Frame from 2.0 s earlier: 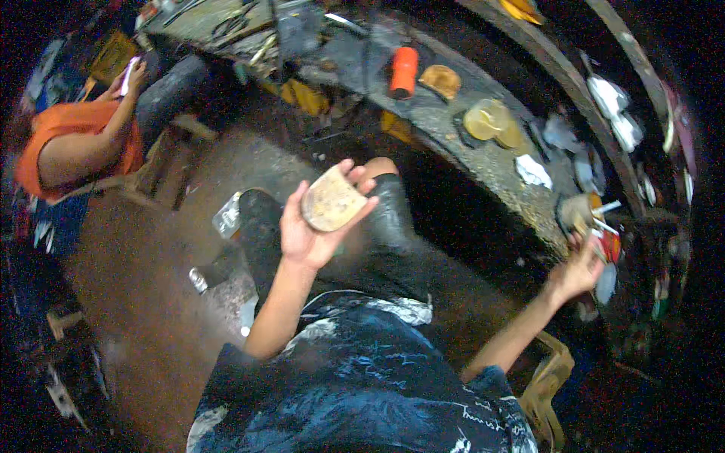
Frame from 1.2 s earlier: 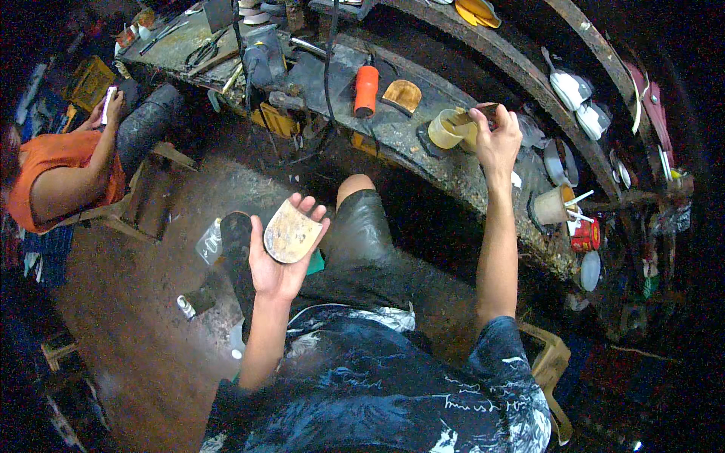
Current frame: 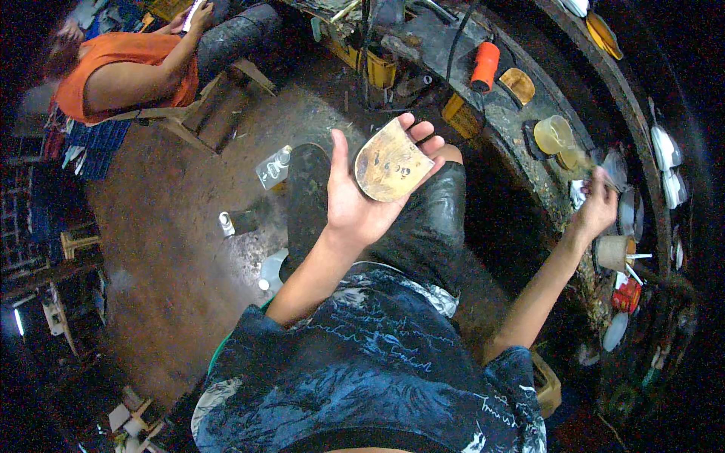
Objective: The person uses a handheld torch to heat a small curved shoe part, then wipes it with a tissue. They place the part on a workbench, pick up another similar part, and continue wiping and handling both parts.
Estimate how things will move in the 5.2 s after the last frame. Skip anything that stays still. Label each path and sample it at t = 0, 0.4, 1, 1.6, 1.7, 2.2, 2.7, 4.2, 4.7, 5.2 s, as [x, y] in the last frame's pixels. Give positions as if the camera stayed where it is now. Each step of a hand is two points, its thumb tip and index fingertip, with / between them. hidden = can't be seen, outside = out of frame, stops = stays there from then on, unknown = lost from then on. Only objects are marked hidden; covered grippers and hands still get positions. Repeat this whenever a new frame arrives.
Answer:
curved tan heel piece with markings: [391, 162] [398, 159] [389, 162] [350, 189] [353, 186] [356, 184] [350, 186] [350, 184] hidden hidden
small glue brush: [587, 165] [497, 174] [547, 170] [600, 176] [600, 176] [593, 171] [591, 171] [582, 167] stops
left hand: [326, 129]/[411, 114] [327, 128]/[413, 108] [314, 129]/[405, 105] [318, 170]/[360, 161] [320, 167]/[362, 158] [324, 167]/[365, 160] [311, 166]/[359, 159] [316, 164]/[361, 159] unknown
right hand: [596, 169]/[598, 170] [519, 166]/[511, 159] [564, 171]/[557, 160] [611, 193]/[605, 183] [609, 190]/[603, 181] [598, 180]/[594, 170] [594, 173]/[594, 174] [586, 166]/[584, 171] stops

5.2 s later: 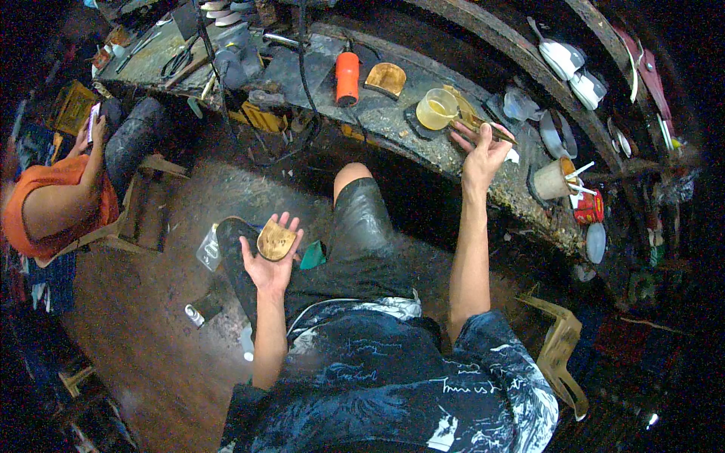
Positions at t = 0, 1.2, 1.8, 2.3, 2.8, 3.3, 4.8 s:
small glue brush: [484, 126] hidden [489, 138] [459, 144] [545, 216] [546, 216] [576, 173]
right hand: [486, 123]/[491, 124] [486, 136]/[482, 137] [486, 136]/[493, 138] [457, 148]/[463, 151] [549, 222]/[548, 224] [536, 227]/[539, 224] [577, 150]/[584, 149]

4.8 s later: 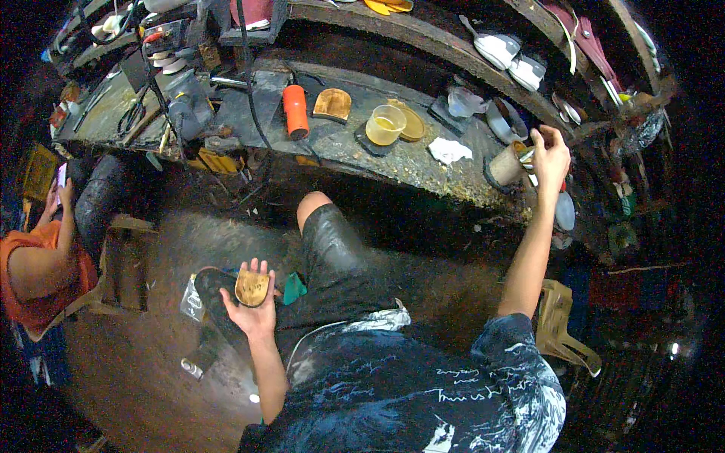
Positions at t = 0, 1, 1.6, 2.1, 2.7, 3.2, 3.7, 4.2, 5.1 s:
curved tan heel piece with markings: [252, 288] [249, 288] [233, 303] [221, 322] [212, 330] [208, 332] [224, 306] [227, 302] [230, 318]
round yellow lid: [409, 121] [393, 113] [397, 110] [392, 116] stops
white tissue: [450, 151] [450, 151] [450, 151] [450, 151] [450, 151] [450, 151] [450, 151] [442, 149] [356, 235]
left hand: [219, 287]/[244, 262] [222, 284]/[246, 259] [190, 300]/[231, 238] [192, 313]/[198, 256] [182, 329]/[188, 263] [183, 337]/[189, 274] [190, 311]/[196, 280] [194, 303]/[203, 274] [196, 319]/[207, 295]
right hand: [527, 131]/[534, 128] [411, 139]/[399, 128] [382, 127]/[398, 114] [382, 145]/[403, 121] [333, 272]/[333, 239] [291, 364]/[269, 310] [463, 153]/[465, 144] [448, 144]/[458, 140] [383, 208]/[355, 209]

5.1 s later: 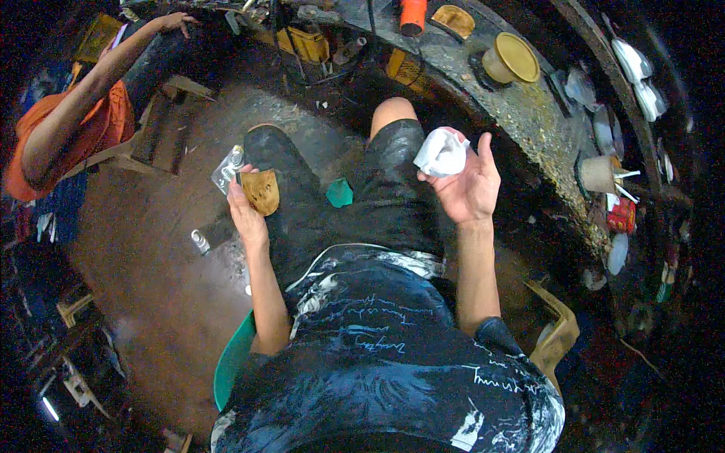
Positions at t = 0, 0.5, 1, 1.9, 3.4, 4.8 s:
white tissue: [442, 152] [424, 151] [422, 145] [372, 154] [342, 136] [371, 162]
left hand: [222, 186]/[245, 166] [225, 190]/[241, 178] [273, 229]/[249, 215] [348, 132]/[365, 127] [309, 124]/[311, 106] [359, 149]/[364, 136]
right hand: [475, 141]/[446, 127] [439, 133]/[413, 132] [431, 145]/[416, 131] [438, 169]/[432, 151] [387, 135]/[368, 135] [382, 163]/[386, 142]

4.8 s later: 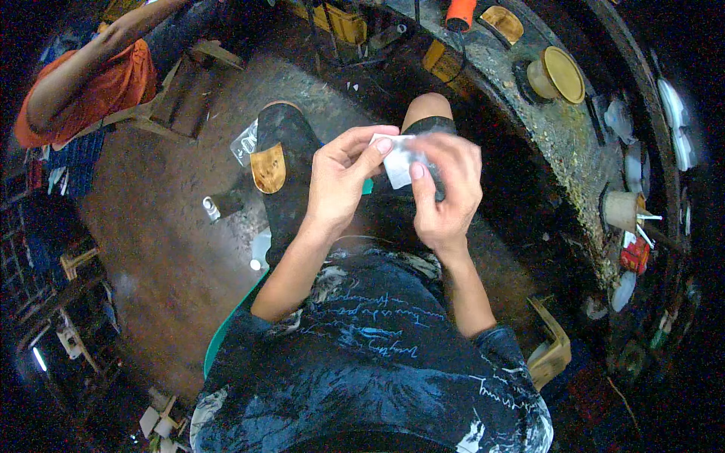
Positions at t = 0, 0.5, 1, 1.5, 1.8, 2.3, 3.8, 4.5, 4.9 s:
curved tan heel piece with markings: [268, 169] [268, 169] [268, 169] [268, 169] [268, 169] [268, 169] [263, 182] [316, 152] [314, 157]
white tissue: [398, 160] [422, 146] [416, 150] [414, 136] [435, 144] [589, 191] [613, 145] [619, 136] [628, 135]
clear plastic cup: [618, 118] [618, 118] [618, 118] [618, 118] [618, 118] [618, 118] [600, 127] stops
left hand: [387, 142]/[394, 129] [402, 166]/[402, 140] [404, 151]/[398, 124] [410, 157]/[406, 132] [421, 162]/[424, 140] [276, 155]/[228, 140] [276, 197]/[257, 153] [265, 137]/[300, 103] [248, 122]/[318, 84]
right hand: [409, 162]/[416, 140] [415, 145]/[423, 133] [437, 139]/[427, 127] [426, 148]/[428, 141] [430, 153]/[437, 133] [601, 173]/[602, 167] [607, 124]/[612, 129] [615, 114]/[619, 117] [632, 128]/[635, 119]

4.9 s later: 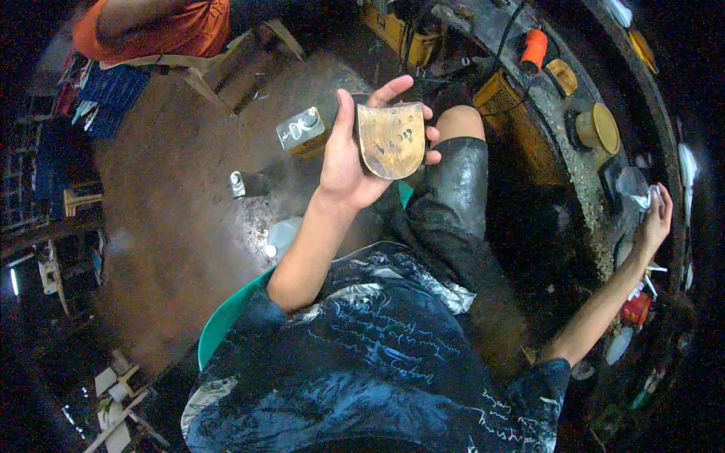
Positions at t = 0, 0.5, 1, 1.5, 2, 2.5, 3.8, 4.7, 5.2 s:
curved tan heel piece with markings: [391, 139] [391, 140] [393, 146] [404, 138] [399, 131] [401, 132] [406, 137] [373, 124] [348, 121]
white tissue: [650, 199] [647, 213] [642, 232] [478, 189] [443, 152] [433, 161] [440, 155] [468, 160] [495, 168]
left hand: [330, 90]/[406, 78] [344, 102]/[416, 94] [358, 111]/[415, 109] [364, 106]/[423, 107] [364, 101]/[420, 101] [372, 104]/[423, 105] [362, 108]/[425, 109] [330, 103]/[390, 87] [305, 108]/[359, 83]
right hand: [655, 193]/[659, 185] [654, 202]/[660, 196] [660, 217]/[661, 210] [488, 184]/[487, 173] [437, 148]/[441, 138] [426, 156]/[427, 147] [423, 158]/[429, 148] [467, 155]/[470, 147] [498, 158]/[500, 152]

